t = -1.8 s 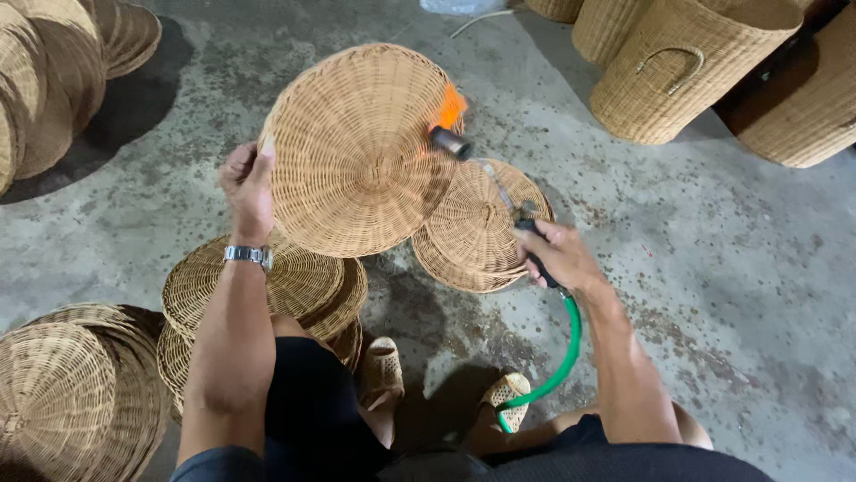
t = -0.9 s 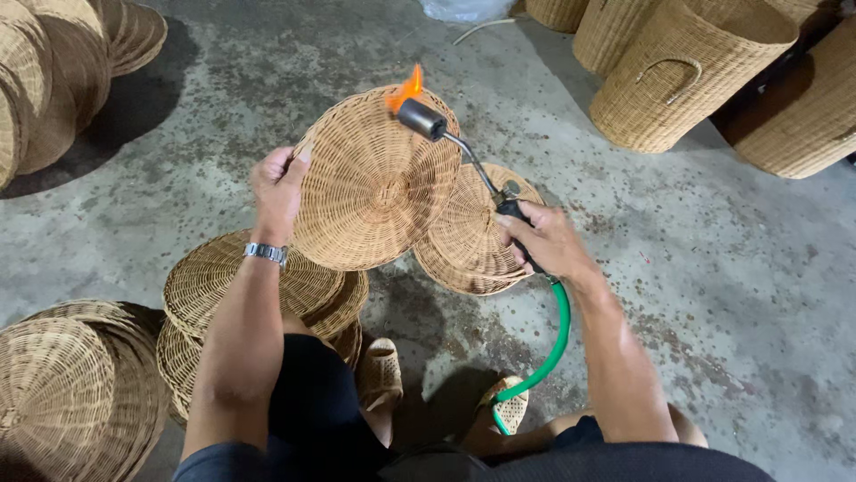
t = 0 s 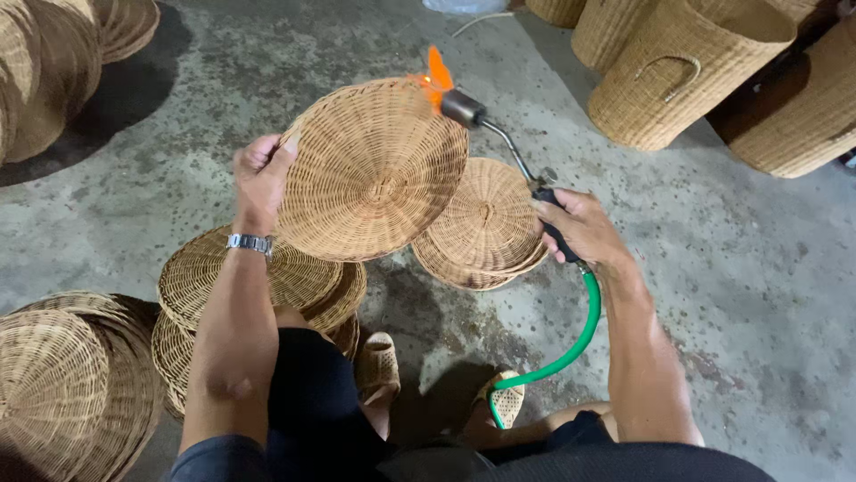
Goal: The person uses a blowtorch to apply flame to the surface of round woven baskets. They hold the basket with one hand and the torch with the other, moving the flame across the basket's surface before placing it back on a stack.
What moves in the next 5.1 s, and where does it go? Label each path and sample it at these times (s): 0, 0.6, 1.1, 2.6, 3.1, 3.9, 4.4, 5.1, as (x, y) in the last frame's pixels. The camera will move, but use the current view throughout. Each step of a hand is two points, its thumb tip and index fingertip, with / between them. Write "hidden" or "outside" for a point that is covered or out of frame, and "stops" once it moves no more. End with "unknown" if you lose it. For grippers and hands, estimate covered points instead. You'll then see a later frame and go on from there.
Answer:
round woven basket lid: (372, 170) (371, 115) (410, 70) (403, 61) (400, 55) (402, 51) (404, 49) (448, 178)
blowtorch with green hose: (524, 171) (513, 233) (628, 213) (548, 94) (543, 73) (545, 65) (550, 63) (604, 124)
left hand: (290, 145)/(295, 144) (265, 134)/(266, 127) (243, 117)/(259, 106) (249, 119)/(265, 106) (248, 118)/(264, 106) (248, 120)/(264, 107) (250, 120)/(267, 102) (295, 124)/(319, 125)
right hand: (535, 205)/(538, 226) (526, 270)/(520, 281) (601, 228)/(605, 222) (522, 100)/(531, 107) (506, 98)/(517, 91) (505, 92)/(514, 78) (510, 90)/(521, 77) (571, 180)/(580, 154)

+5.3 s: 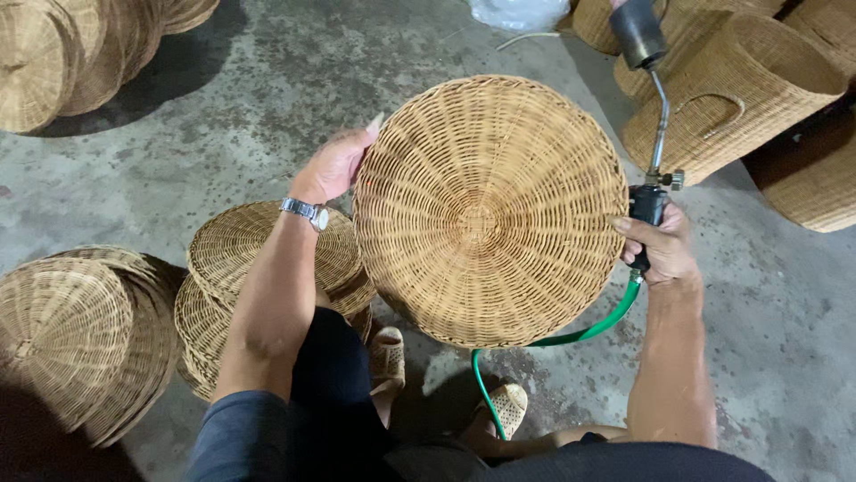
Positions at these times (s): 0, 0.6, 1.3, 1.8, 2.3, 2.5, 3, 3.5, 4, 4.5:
round woven basket lid: (490, 212) (443, 181) (406, 82) (417, 83) (406, 90) (409, 97) (424, 119) (412, 111) (402, 105) (395, 94)
blowtorch with green hose: (655, 167) (602, 191) (669, 260) (660, 262) (530, 193) (519, 182) (541, 171) (554, 196) (549, 213) (518, 240)
left hand: (369, 131)/(384, 130) (383, 138)/(386, 147) (246, 95)/(262, 78) (251, 98)/(265, 80) (299, 107)/(304, 93) (312, 111)/(316, 100) (320, 120)/(325, 108) (302, 119)/(309, 108) (290, 115)/(292, 97) (283, 109)/(281, 83)
right hand: (616, 222)/(622, 202) (595, 221)/(589, 244) (684, 236)/(665, 245) (673, 231)/(663, 229) (534, 241)/(534, 258) (526, 222)/(529, 242) (547, 208)/(547, 229) (551, 233)/(550, 254) (548, 247)/(547, 270) (531, 269)/(531, 289)

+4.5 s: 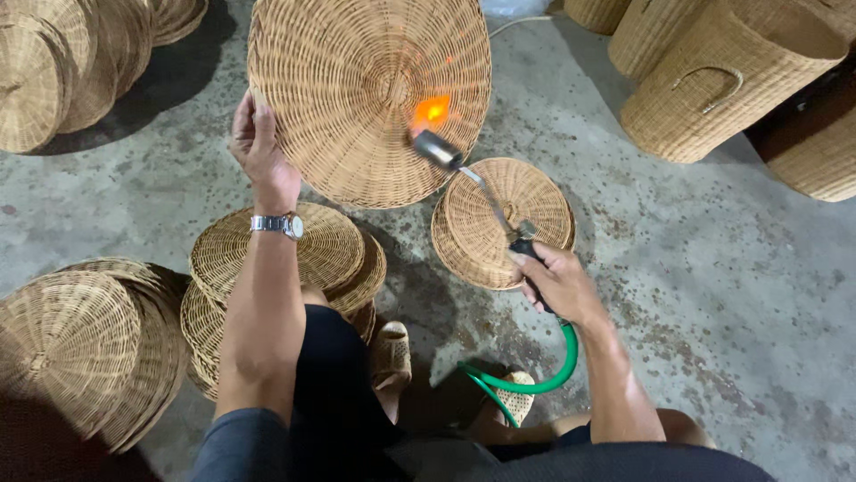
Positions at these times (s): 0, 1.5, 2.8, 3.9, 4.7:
round woven basket lid: (372, 87) (365, 73) (419, 103) (536, 269) (435, 174)
blowtorch with green hose: (506, 225) (512, 241) (597, 147) (541, 192) (553, 200)
left hand: (261, 110)/(257, 84) (258, 107)/(256, 82) (302, 119)/(300, 95) (479, 257)/(479, 227) (393, 160)/(384, 168)
right hand: (519, 253)/(522, 273) (526, 267)/(528, 288) (561, 188)/(565, 196) (564, 240)/(569, 209) (549, 246)/(551, 250)

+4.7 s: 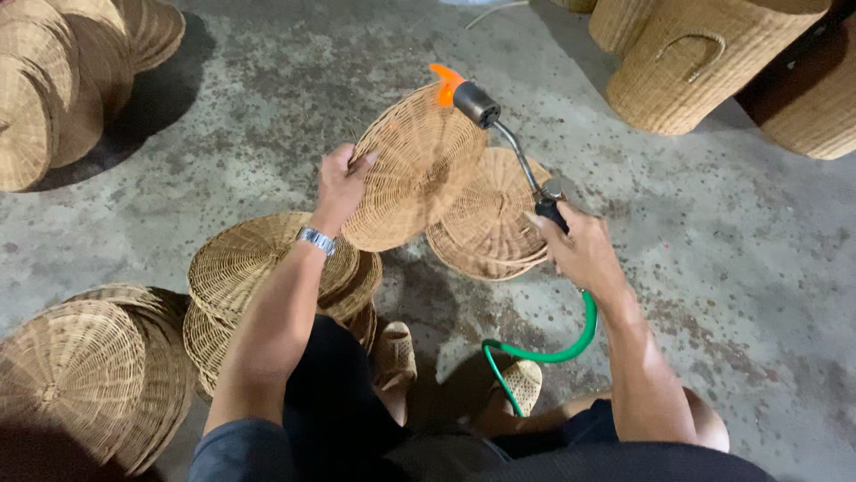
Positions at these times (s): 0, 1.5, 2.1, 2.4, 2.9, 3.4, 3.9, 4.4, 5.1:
round woven basket lid: (415, 167) (400, 132) (375, 110) (382, 105) (370, 97) (361, 89) (340, 74) (352, 80) (353, 114)
blowtorch with green hose: (531, 181) (533, 132) (573, 156) (521, 162) (556, 154) (569, 145) (551, 203) (498, 230) (527, 210)
left hand: (372, 157)/(363, 166) (319, 135)/(322, 136) (274, 129)/(279, 128) (282, 127)/(286, 130) (270, 126)/(274, 116) (260, 126)/(261, 121) (248, 128)/(249, 114) (261, 122)/(267, 114) (277, 124)/(276, 120)
right hand: (531, 227)/(535, 232) (547, 178)/(548, 184) (585, 195)/(588, 208) (543, 202)/(545, 209) (556, 198)/(559, 206) (572, 192)/(572, 201) (563, 235)/(558, 241) (517, 264)/(521, 273) (534, 238)/(537, 257)

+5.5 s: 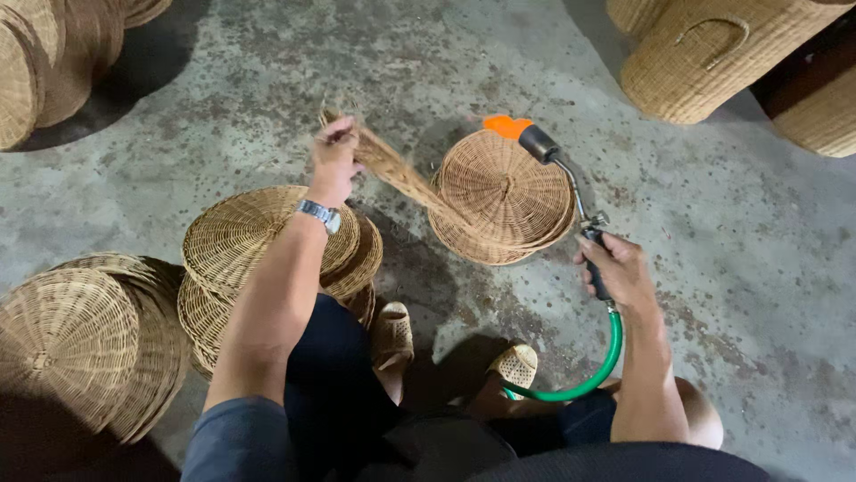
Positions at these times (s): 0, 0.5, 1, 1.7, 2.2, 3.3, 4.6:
round woven basket lid: (395, 171) (393, 197) (415, 180) (444, 123) (438, 116) (393, 62) (357, 39)
blowtorch with green hose: (582, 214) (588, 240) (523, 222) (496, 179) (551, 166) (467, 228) (524, 216)
left hand: (354, 136)/(352, 120) (391, 176)/(384, 172) (387, 135)/(381, 139) (341, 114)/(352, 117) (336, 113)/(348, 115) (286, 100)/(299, 101) (251, 99)/(266, 96)
right hand: (582, 242)/(578, 252) (588, 267)/(583, 274) (527, 257)/(524, 269) (501, 221)/(498, 225) (531, 202)/(528, 209) (484, 263)/(482, 266) (518, 259)/(516, 259)

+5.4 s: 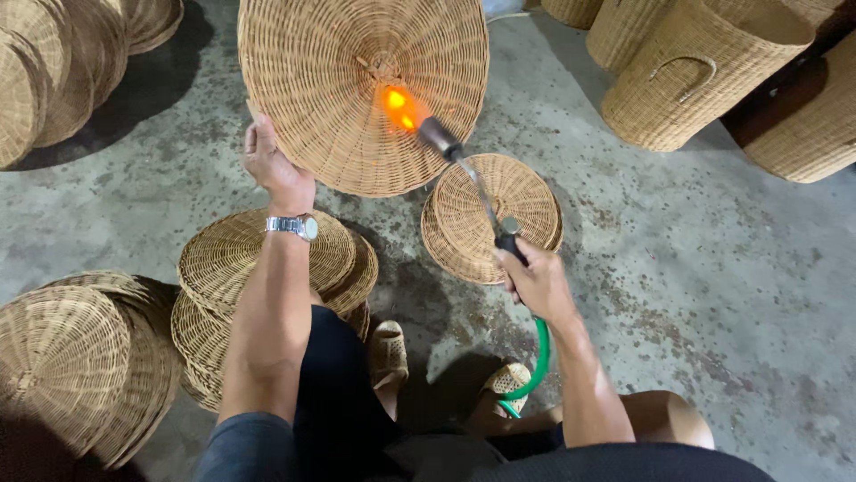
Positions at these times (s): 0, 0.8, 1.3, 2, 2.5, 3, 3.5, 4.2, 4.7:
round woven basket lid: (365, 74) (381, 86) (385, 90) (392, 107) (393, 108) (403, 121) (421, 128) (405, 100) (383, 89)
blowtorch with green hose: (492, 218) (522, 222) (519, 216) (550, 212) (541, 234) (565, 183) (516, 156) (459, 213) (496, 211)
left hand: (257, 121)/(271, 120) (266, 121)/(277, 122) (269, 123)/(281, 124) (282, 123)/(288, 129) (284, 120)/(291, 133) (296, 124)/(306, 131) (318, 125)/(326, 134) (305, 125)/(314, 125) (275, 119)/(288, 123)
right hand: (502, 253)/(500, 263) (522, 262)/(518, 274) (525, 251)/(523, 264) (542, 244)/(538, 258) (541, 261)/(540, 273) (565, 213)/(560, 229) (525, 196)/(522, 207) (478, 244)/(480, 257) (507, 241)/(511, 257)

